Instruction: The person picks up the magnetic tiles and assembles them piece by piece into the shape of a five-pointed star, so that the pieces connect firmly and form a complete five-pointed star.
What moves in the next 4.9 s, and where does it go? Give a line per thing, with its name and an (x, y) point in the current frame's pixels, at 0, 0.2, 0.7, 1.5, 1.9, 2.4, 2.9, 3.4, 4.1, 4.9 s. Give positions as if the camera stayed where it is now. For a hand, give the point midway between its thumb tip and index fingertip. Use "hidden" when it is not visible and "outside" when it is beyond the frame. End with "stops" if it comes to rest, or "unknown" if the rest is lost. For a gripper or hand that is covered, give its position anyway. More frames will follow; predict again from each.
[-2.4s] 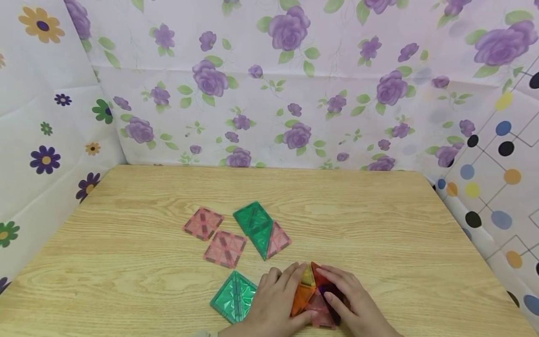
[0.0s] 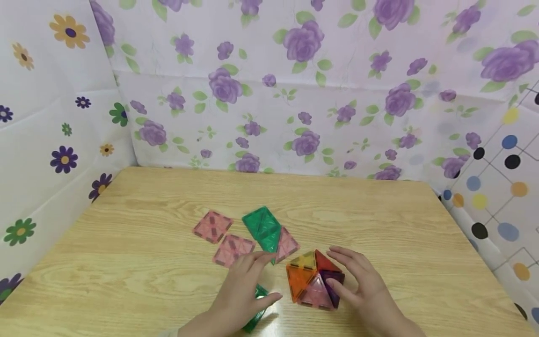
green and pink triangle tile pair: (280, 243) (280, 243) (280, 243) (275, 243) (286, 234) (294, 230) (295, 230) (294, 230) (296, 232) (296, 221)
green triangle tile pair: (261, 223) (261, 223) (261, 223) (259, 220) (249, 210) stops
left hand: (275, 272) (256, 279) (250, 282) (260, 236) (253, 228) (268, 224) (284, 229) (287, 231) (289, 232) (290, 220)
right hand: (323, 264) (307, 273) (273, 278) (271, 247) (281, 239) (293, 225) (303, 227) (298, 230) (295, 225) (298, 209)

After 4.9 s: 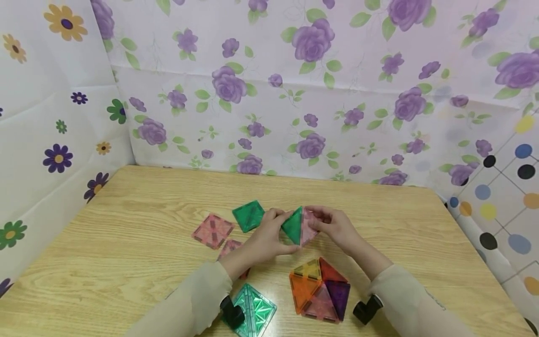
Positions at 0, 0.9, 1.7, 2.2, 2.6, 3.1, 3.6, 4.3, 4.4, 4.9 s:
green and pink triangle tile pair: (301, 227) (300, 230) (302, 245) (305, 250) stops
left hand: (294, 226) (300, 229) (307, 237) (309, 241) (310, 245) (310, 252) (311, 255) (291, 248) (278, 251) (240, 298)
right hand: (303, 214) (300, 214) (301, 230) (304, 236) (305, 238) (303, 243) (303, 243) (312, 233) (321, 228) (323, 249)

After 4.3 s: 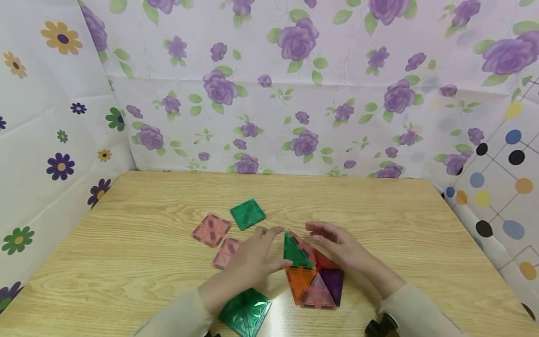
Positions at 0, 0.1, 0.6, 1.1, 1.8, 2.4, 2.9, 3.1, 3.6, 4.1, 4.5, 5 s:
green triangle tile pair: (247, 312) (247, 312) (247, 312) (247, 310) (250, 309) (251, 301) (254, 299) (255, 299) (269, 292) (289, 288) (292, 287) (294, 285)
left hand: (285, 243) (272, 246) (235, 292) (239, 316) (244, 312) (245, 300) (249, 298) (251, 297) (267, 280) (288, 277) (289, 275) (292, 275)
right hand: (306, 228) (313, 223) (313, 243) (263, 293) (256, 303) (262, 289) (264, 290) (265, 291) (277, 293) (297, 299) stops

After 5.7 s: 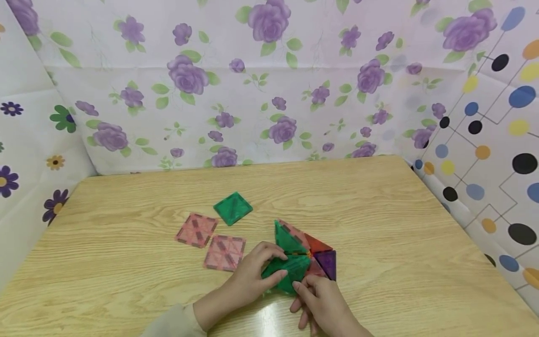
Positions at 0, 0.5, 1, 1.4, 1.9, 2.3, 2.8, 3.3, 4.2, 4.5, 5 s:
left hand: (285, 263) (285, 262) (271, 245) (229, 232) (213, 241) (216, 256) (219, 256) (219, 255) (218, 251) (217, 247) (220, 246)
right hand: (289, 289) (289, 287) (290, 289) (283, 265) (244, 236) (236, 235) (231, 241) (230, 246) (224, 237) (223, 228) (230, 220)

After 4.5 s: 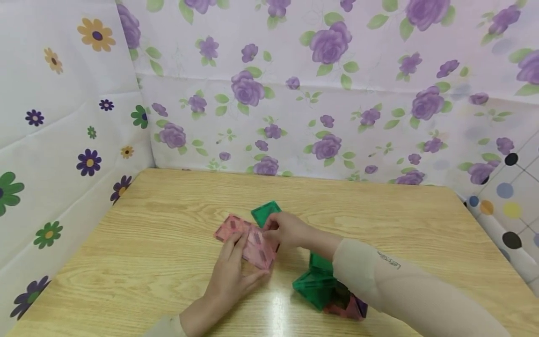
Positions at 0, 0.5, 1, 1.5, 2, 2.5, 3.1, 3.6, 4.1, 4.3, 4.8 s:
pink triangle tile pair: (260, 249) (269, 247) (292, 261) (326, 291) (347, 317) (352, 324) (350, 318) (347, 316) (347, 313) stops
left hand: (255, 249) (263, 248) (288, 262) (320, 295) (343, 317) (350, 323) (349, 316) (349, 313) (350, 317) (348, 307) (303, 251)
right hand: (262, 232) (272, 226) (296, 237) (329, 267) (351, 294) (355, 302) (351, 299) (350, 296) (353, 296) (359, 292) (359, 254)

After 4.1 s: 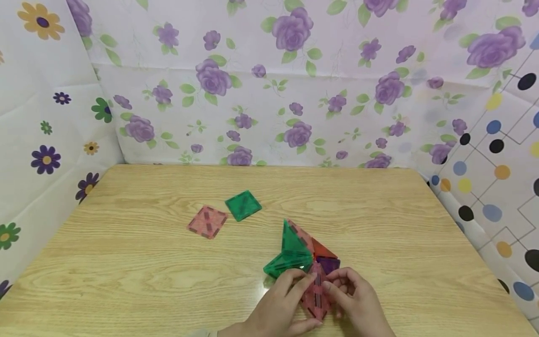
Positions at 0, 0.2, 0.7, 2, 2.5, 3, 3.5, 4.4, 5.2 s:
pink triangle tile pair: (207, 222) (207, 222) (207, 222) (208, 221) (207, 224) (208, 225) (211, 223) (215, 219) (237, 209)
left hand: (315, 295) (311, 285) (268, 237) (206, 217) (204, 225) (204, 228) (205, 225) (205, 212) (223, 197)
right hand: (321, 276) (325, 271) (323, 236) (224, 194) (215, 212) (216, 218) (217, 212) (221, 210) (245, 199)

